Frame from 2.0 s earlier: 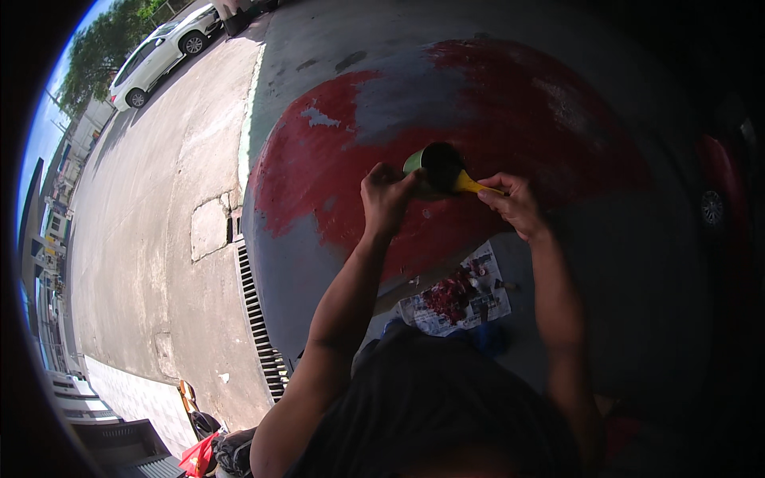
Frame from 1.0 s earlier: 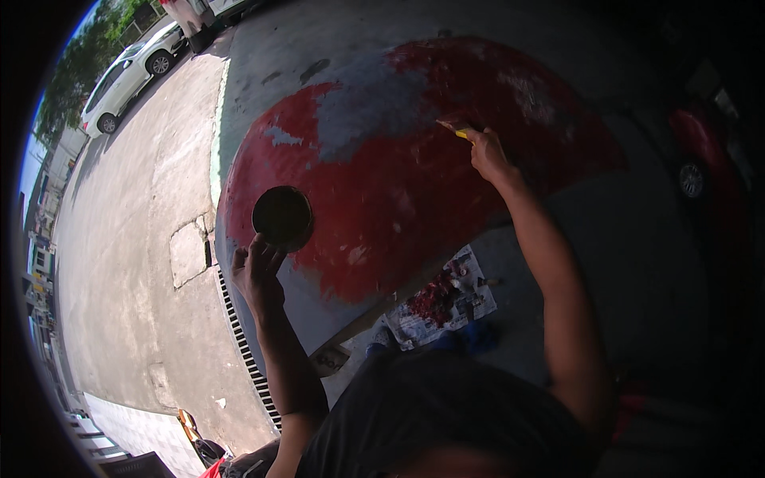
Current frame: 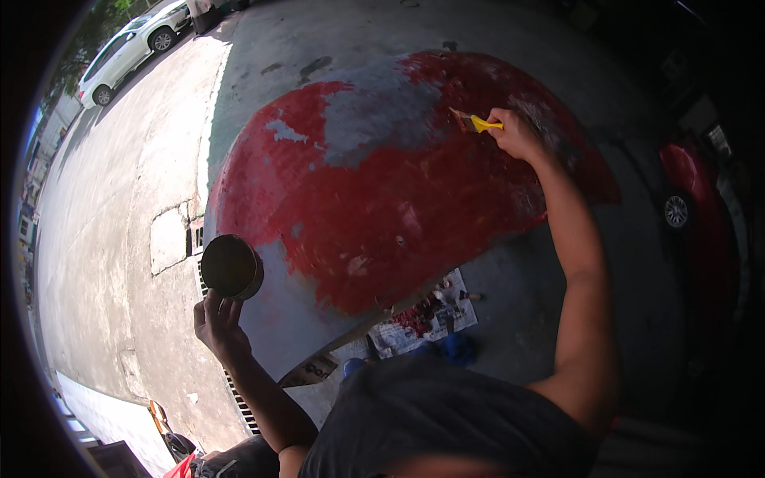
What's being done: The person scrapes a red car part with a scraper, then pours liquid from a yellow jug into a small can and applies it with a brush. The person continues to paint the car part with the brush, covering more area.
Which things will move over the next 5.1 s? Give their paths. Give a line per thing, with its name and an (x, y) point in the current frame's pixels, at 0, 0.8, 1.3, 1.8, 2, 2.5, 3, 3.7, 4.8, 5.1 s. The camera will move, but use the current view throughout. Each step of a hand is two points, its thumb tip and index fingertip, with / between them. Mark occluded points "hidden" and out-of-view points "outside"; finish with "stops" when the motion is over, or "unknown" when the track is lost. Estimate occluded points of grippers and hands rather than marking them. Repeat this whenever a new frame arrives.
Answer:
small green metal can: (232, 268) (244, 260) (247, 267) (246, 269) (252, 259) (291, 256) (345, 238) (344, 255) (371, 242) (425, 229)
yellow-handled paintbrush: (477, 123) (434, 165) (458, 140) (493, 144) (516, 167) (555, 187) (532, 206) (486, 240) (527, 208) (496, 240)
left hand: (207, 295)/(214, 297) (215, 288)/(221, 286) (217, 293)/(225, 292) (218, 296)/(225, 292) (221, 286)/(229, 276) (264, 281)/(261, 270) (312, 253)/(312, 257) (309, 266)/(307, 271) (345, 242)/(338, 250) (401, 227)/(387, 230)
right hand: (492, 129)/(490, 125) (453, 167)/(452, 162) (473, 139)/(471, 138) (506, 149)/(502, 147) (529, 169)/(526, 169) (568, 198)/(562, 188) (544, 219)/(542, 209) (501, 250)/(502, 246) (539, 230)/(538, 224) (517, 256)/(518, 242)

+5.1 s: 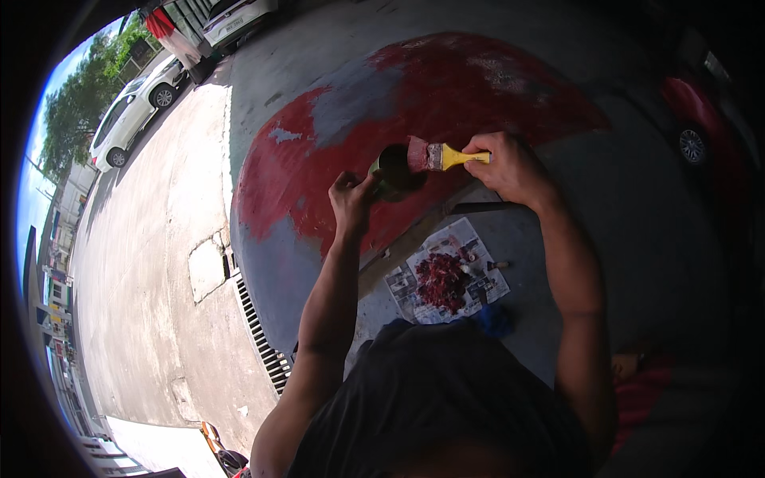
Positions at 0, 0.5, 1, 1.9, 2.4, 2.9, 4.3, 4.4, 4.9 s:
small green metal can: (397, 172) (418, 175) (370, 165) (251, 238) (240, 251) (232, 267) (231, 268) (233, 266) (238, 265)
yellow-handled paintbrush: (447, 157) (453, 180) (485, 130) (423, 138) (373, 134) (327, 153) (344, 221) (345, 245) (327, 233)
left hand: (374, 173)/(367, 181) (401, 173)/(392, 182) (350, 170)/(349, 177) (232, 261)/(237, 260) (223, 277)/(229, 278) (217, 295)/(223, 297) (218, 292)/(222, 296) stops
right hand: (470, 164)/(470, 155) (468, 187)/(465, 183) (496, 141)/(496, 137) (428, 153)/(424, 146) (374, 152)/(377, 144) (336, 146)/(337, 147) (355, 224)/(360, 223) (360, 240)/(363, 236) (339, 231)/(342, 228)

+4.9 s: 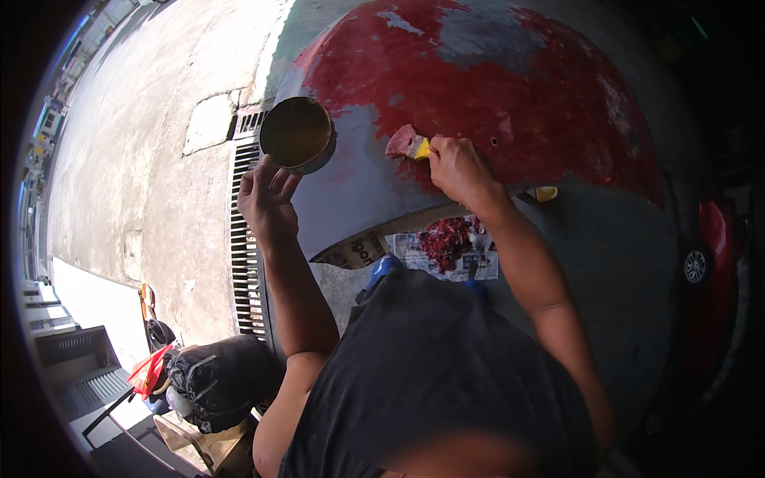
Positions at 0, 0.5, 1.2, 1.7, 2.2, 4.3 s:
small green metal can: (298, 135) (289, 143) (303, 128) (333, 115) stops
yellow-handled paintbrush: (420, 148) (416, 111) (417, 118) (552, 157) (563, 171) (504, 118)
left hand: (263, 160)/(262, 166) (258, 169)/(257, 179) (265, 147)/(272, 147) (288, 131)/(294, 132) (291, 132)/(296, 134) (289, 129)/(296, 126)
right hand: (435, 153)/(438, 152) (440, 119)/(433, 115) (432, 138)/(430, 131) (545, 172)/(548, 162) (554, 181)/(556, 174) (511, 147)/(511, 140)

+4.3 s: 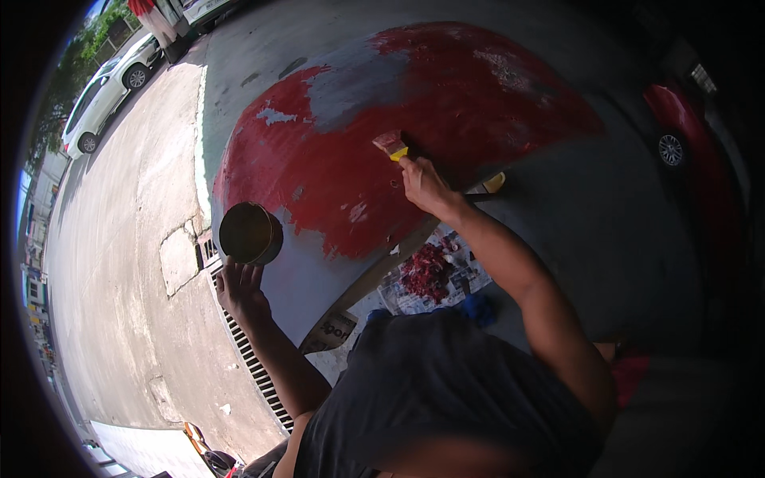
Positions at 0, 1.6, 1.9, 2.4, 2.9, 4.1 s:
small green metal can: (251, 235) (310, 199) (307, 207) (299, 212) (289, 233) (220, 339)
yellow-handled paintbrush: (398, 153) (477, 154) (485, 177) (486, 155) (479, 166) (420, 244)
left hand: (224, 264)/(230, 257) (299, 218)/(293, 200) (304, 226)/(295, 208) (305, 234)/(293, 215) (282, 260)/(274, 245) (205, 361)/(210, 362)
right hand: (417, 175)/(415, 168) (475, 167)/(474, 155) (476, 180)/(473, 164) (489, 163)/(490, 153) (488, 177)/(477, 178) (429, 269)/(419, 262)

